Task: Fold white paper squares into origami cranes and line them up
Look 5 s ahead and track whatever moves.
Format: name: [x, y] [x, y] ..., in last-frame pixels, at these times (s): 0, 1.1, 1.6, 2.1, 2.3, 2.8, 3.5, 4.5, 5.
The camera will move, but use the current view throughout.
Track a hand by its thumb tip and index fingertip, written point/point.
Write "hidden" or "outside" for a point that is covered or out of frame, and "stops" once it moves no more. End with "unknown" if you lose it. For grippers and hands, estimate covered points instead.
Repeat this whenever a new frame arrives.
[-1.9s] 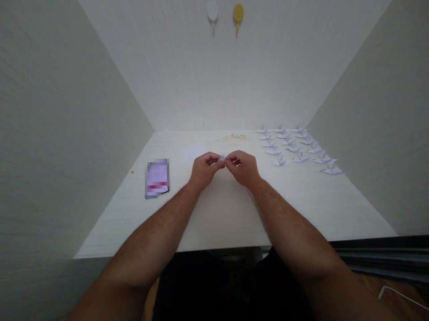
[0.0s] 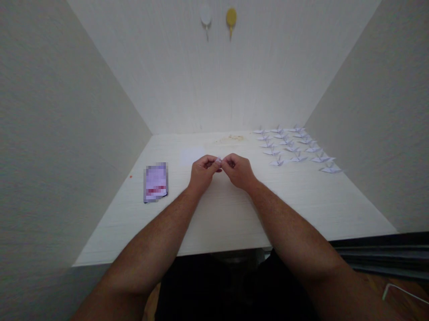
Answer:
left hand: [222, 162]/[219, 162] [222, 162]/[219, 164] [222, 161]/[219, 164] [221, 160]/[217, 163] [222, 161]/[220, 164] [220, 162]/[214, 154] [222, 162]/[216, 159] [222, 160]/[221, 161] [221, 159]/[220, 163]
right hand: [221, 163]/[224, 167] [221, 164]/[224, 168] [221, 163]/[224, 168] [220, 163]/[221, 166] [222, 163]/[224, 168] [224, 161]/[225, 161] [218, 164]/[225, 170] [225, 162]/[223, 158] [227, 164]/[224, 152]

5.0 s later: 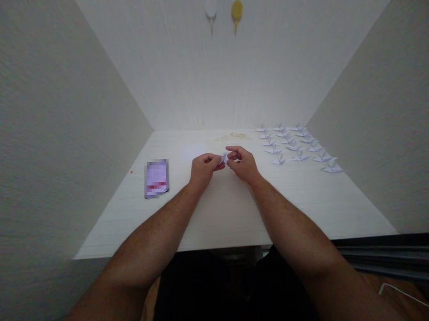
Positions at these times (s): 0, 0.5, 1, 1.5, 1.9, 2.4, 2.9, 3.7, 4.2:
right hand: [228, 161]/[226, 150] [228, 160]/[224, 153] [227, 157]/[225, 152] [227, 158]/[230, 159] [228, 160]/[227, 159] [224, 166]/[225, 165] [224, 166]/[224, 164] [224, 160]/[224, 161] [221, 162]/[227, 160]

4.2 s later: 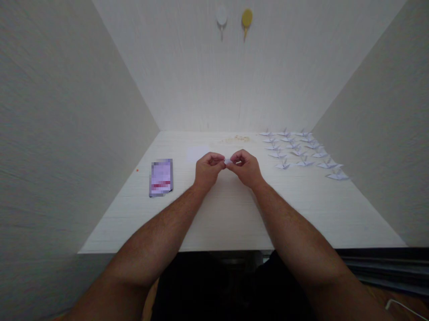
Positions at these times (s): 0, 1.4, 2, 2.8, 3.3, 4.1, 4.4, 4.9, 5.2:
right hand: [226, 164]/[232, 162] [226, 163]/[231, 163] [226, 163]/[230, 165] [226, 162]/[230, 162] [227, 162]/[232, 161] [226, 165]/[229, 168] [225, 167]/[228, 170] stops

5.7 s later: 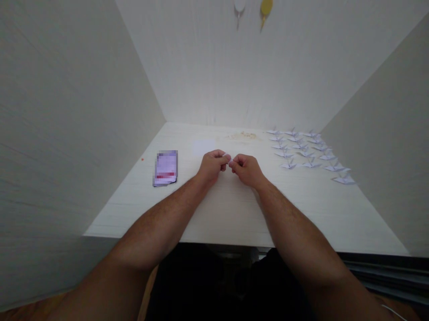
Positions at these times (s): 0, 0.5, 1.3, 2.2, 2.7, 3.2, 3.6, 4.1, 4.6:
right hand: [230, 163]/[233, 168] [233, 161]/[234, 164] [233, 155]/[240, 150] [234, 159]/[236, 158] [234, 160]/[234, 159] [234, 157]/[237, 156] [233, 155]/[239, 155] [232, 157]/[236, 154] [233, 156]/[235, 156]

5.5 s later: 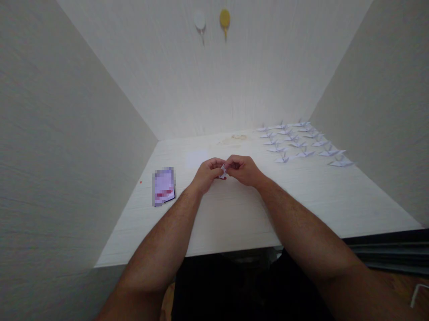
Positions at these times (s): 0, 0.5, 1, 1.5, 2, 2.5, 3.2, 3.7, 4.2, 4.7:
left hand: [225, 173]/[226, 165] [228, 171]/[226, 163] [228, 171]/[224, 168] [230, 169]/[223, 168] [229, 166]/[225, 165] stops

